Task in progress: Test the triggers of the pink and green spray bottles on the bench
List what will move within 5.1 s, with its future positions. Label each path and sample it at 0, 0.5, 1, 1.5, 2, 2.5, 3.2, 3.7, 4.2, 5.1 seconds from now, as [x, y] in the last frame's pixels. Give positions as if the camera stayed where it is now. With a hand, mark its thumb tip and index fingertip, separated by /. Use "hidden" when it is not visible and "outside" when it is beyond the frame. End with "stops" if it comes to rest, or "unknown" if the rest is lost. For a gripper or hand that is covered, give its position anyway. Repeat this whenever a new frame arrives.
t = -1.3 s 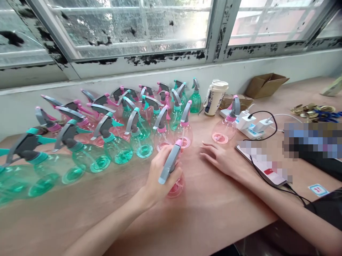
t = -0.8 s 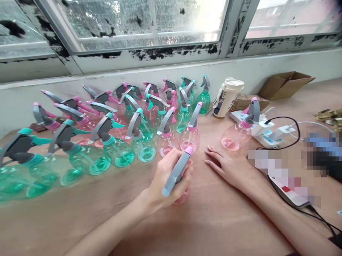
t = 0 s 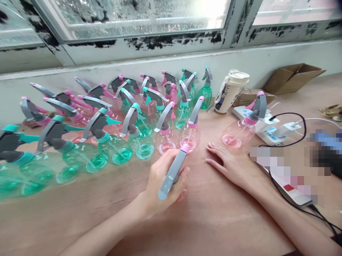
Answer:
pink spray bottle with grey trigger head: [177, 183] [176, 183] [176, 184] [176, 184] [176, 183] [176, 180] [176, 180] [175, 178] stops

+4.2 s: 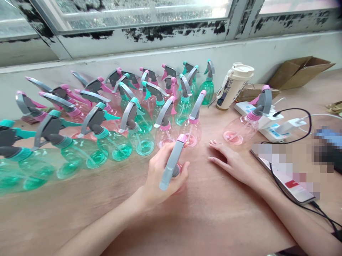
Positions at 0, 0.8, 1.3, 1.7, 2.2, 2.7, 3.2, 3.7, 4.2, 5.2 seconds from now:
pink spray bottle with grey trigger head: [176, 174] [176, 172] [176, 172] [177, 173] [177, 175] [177, 176] [181, 180] [220, 144] [215, 128] [216, 129]
pink spray bottle with grey trigger head: [242, 127] [242, 127] [242, 127] [242, 127] [242, 127] [242, 127] [242, 127] [242, 127] [242, 127] [252, 142]
right hand: [211, 159]/[208, 145] [211, 158]/[209, 143] [211, 158]/[209, 143] [211, 159]/[210, 144] [210, 161]/[210, 144] [205, 171]/[203, 153] [171, 200]/[176, 174] [214, 155]/[225, 138] [208, 134]/[218, 121] [237, 141]/[251, 132]

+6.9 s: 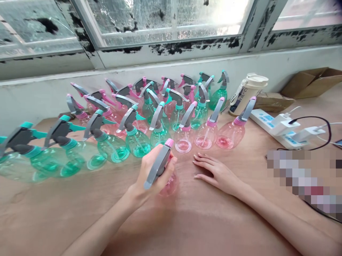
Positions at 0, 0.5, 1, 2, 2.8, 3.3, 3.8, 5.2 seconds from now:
left hand: [174, 158]/[172, 163] [172, 161]/[175, 147] [172, 160]/[176, 145] [171, 163]/[174, 152] [171, 162]/[175, 151] [172, 161]/[176, 151] [171, 162]/[174, 154] [173, 161]/[175, 149]

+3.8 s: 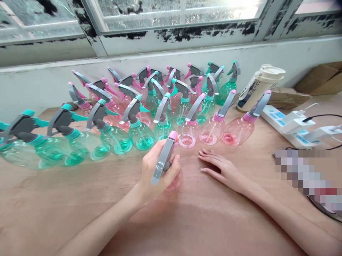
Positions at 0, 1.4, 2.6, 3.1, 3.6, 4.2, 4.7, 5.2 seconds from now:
pink spray bottle with grey trigger head: [169, 169] [170, 169] [170, 171] [170, 169] [217, 172] [266, 136] [263, 125] [262, 131]
left hand: [175, 156]/[179, 148] [177, 155]/[179, 143] [179, 156]/[180, 150] [181, 158]/[180, 142] [246, 189]/[235, 144] [207, 180]/[206, 157] [197, 178]/[196, 159] [71, 179]/[62, 174]
right hand: [204, 170]/[197, 158] [204, 171]/[197, 157] [204, 172]/[198, 155] [190, 194]/[186, 162] [217, 188]/[216, 178] [266, 138]/[274, 129] [260, 126]/[266, 116] [248, 167]/[260, 145]

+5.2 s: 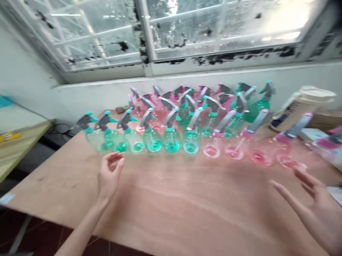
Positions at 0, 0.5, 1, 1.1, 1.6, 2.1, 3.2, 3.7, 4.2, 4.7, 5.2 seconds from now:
green spray bottle with grey trigger head: [99, 138] [98, 142] [72, 158] [70, 166] [140, 178] [205, 185] [204, 165] [202, 164] stops
left hand: [123, 159]/[117, 154] [94, 137]/[83, 134] [77, 149]/[66, 150] [75, 158]/[62, 159] [150, 173]/[144, 166] [219, 186]/[208, 170] [206, 159]/[212, 146] [207, 157]/[210, 152] [205, 158]/[210, 147] [206, 157]/[211, 146] [209, 153]/[211, 146]
right hand: [279, 185]/[296, 166] [180, 218]/[176, 207] [177, 207]/[174, 199] [179, 204]/[177, 195] [189, 199]/[187, 186] [203, 206]/[202, 171] [215, 182]/[210, 166] [217, 182]/[210, 166] stops

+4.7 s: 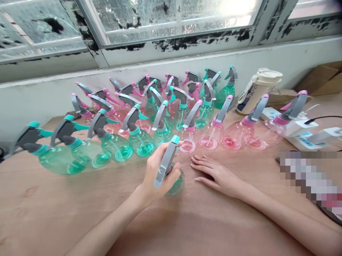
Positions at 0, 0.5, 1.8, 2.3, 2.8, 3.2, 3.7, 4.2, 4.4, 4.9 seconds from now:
left hand: [177, 163]/[181, 148] [179, 158]/[181, 149] [177, 160]/[181, 147] [179, 157]/[180, 156] [178, 159]/[181, 145] [177, 161]/[180, 149] [177, 161]/[180, 147] [179, 161]/[182, 150] [178, 162]/[181, 147] [178, 162]/[180, 152]

